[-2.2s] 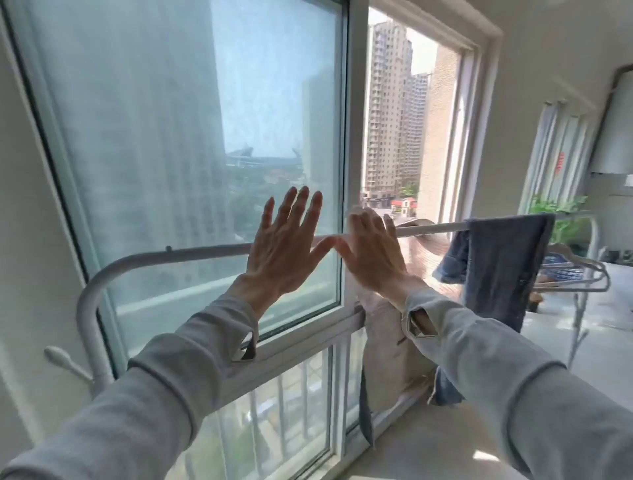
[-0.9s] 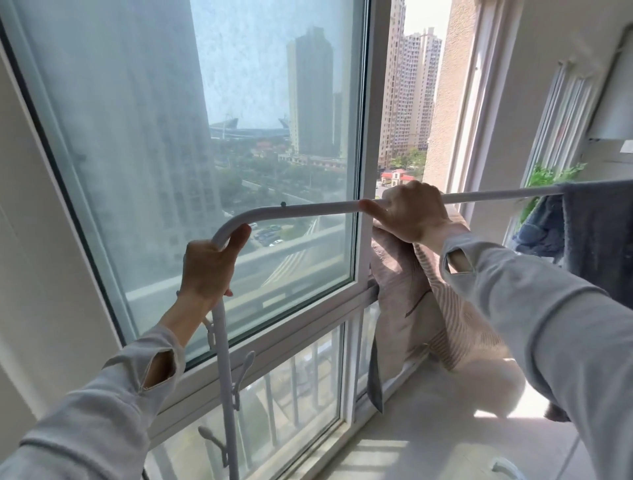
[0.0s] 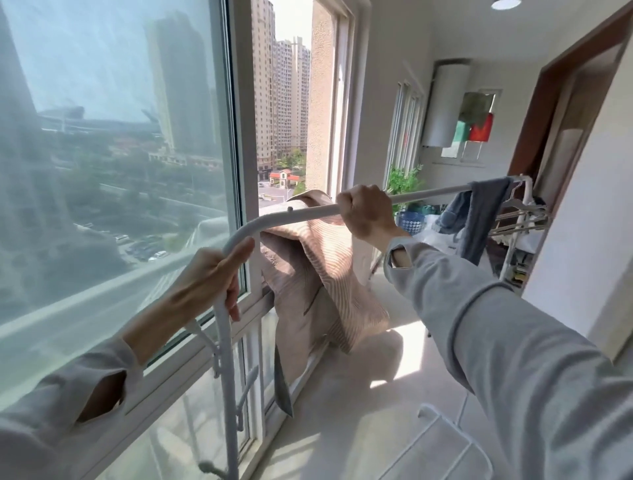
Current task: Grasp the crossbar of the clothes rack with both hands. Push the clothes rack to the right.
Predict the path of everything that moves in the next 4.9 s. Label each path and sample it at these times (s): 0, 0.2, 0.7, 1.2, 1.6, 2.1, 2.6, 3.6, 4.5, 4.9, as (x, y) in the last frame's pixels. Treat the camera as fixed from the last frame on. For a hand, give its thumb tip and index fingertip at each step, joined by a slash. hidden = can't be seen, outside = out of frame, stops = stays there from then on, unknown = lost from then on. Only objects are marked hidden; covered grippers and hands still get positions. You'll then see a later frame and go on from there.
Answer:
white metal clothes rack: (410, 197) (421, 196) (439, 196) (472, 192) (444, 196) (460, 198) (500, 211) (543, 207) (565, 207) (575, 202)
left hand: (253, 242)/(236, 291) (277, 241)/(256, 292) (319, 243)/(288, 270) (385, 233)/(367, 259) (401, 230)/(389, 250) (434, 230)/(422, 250) (495, 247)/(473, 266) (551, 237)/(545, 260) (577, 227)/(576, 250) (596, 225)/(597, 246)
right hand: (341, 191)/(346, 213) (349, 191)/(354, 215) (373, 196)/(378, 215) (435, 189)/(425, 203) (383, 291)/(376, 286) (384, 332)/(400, 321) (435, 336)/(427, 343) (485, 338)/(487, 348) (514, 321)/(516, 329) (530, 317)/(540, 325)

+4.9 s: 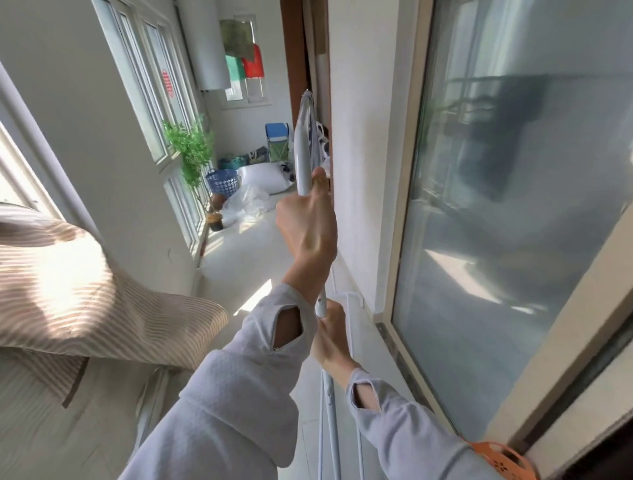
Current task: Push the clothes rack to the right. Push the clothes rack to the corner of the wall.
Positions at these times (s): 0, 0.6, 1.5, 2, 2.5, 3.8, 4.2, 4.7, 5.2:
white metal clothes rack: (303, 134) (323, 121) (345, 110) (350, 115) (339, 112) (345, 106) (342, 102) (333, 100) (341, 98)
left hand: (318, 168)/(327, 201) (342, 153)/(348, 185) (374, 162)/(370, 166) (368, 155)/(369, 162) (354, 153)/(358, 158) (364, 140)/(361, 143) (359, 138)/(359, 139) (352, 137)/(351, 136) (357, 133)/(357, 134)
right hand: (305, 308)/(314, 322) (325, 283)/(332, 295) (351, 244)/(360, 249) (353, 233)/(360, 238) (347, 232)/(356, 236) (350, 205)/(357, 206) (350, 198)/(354, 200) (344, 192)/(349, 194) (348, 190)/(348, 192)

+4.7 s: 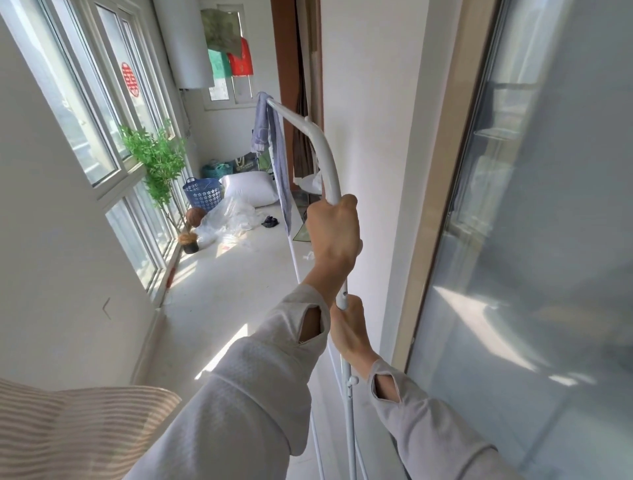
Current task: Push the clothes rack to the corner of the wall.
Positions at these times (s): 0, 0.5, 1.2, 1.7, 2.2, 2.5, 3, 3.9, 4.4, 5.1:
white metal clothes rack: (308, 129) (324, 125) (309, 125) (320, 121) (302, 115) (309, 111) (313, 106) (301, 105) stops
left hand: (347, 209)/(343, 211) (357, 196)/(356, 199) (343, 197)/(340, 209) (353, 187)/(348, 193) (332, 177)/(332, 179) (339, 171)/(338, 182) (342, 156)/(336, 159) (328, 150)/(326, 152) (325, 145)/(319, 147) (323, 143)/(320, 143)
right hand: (331, 305)/(340, 314) (338, 293)/(338, 305) (329, 299)/(338, 309) (333, 277)/(336, 285) (320, 256)/(318, 263) (325, 248)/(326, 253) (327, 229)/(328, 234) (316, 216)/(316, 224) (316, 209)/(319, 210) (313, 202)/(317, 204)

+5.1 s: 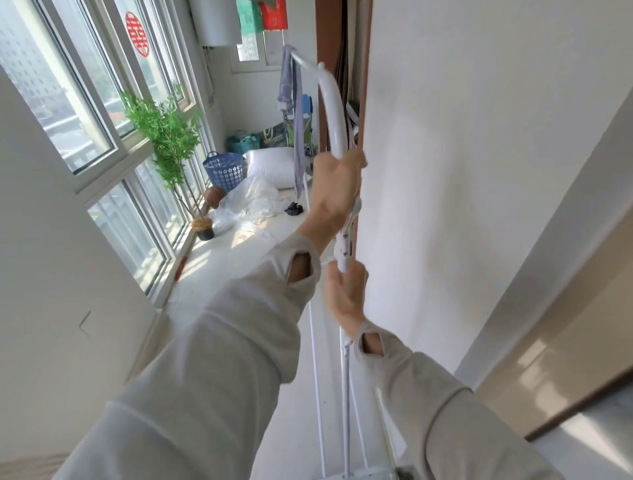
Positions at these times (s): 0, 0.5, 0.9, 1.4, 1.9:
white metal clothes rack: (322, 77) (309, 71) (304, 68) (295, 76) (270, 66)
left hand: (360, 168)/(355, 172) (345, 164)/(329, 162) (346, 173)/(326, 171) (339, 189)/(322, 203) (331, 174)/(313, 212)
right hand: (332, 266)/(339, 277) (326, 262)/(331, 269) (324, 275)/(323, 284) (317, 287)/(312, 300) (298, 318)/(316, 313)

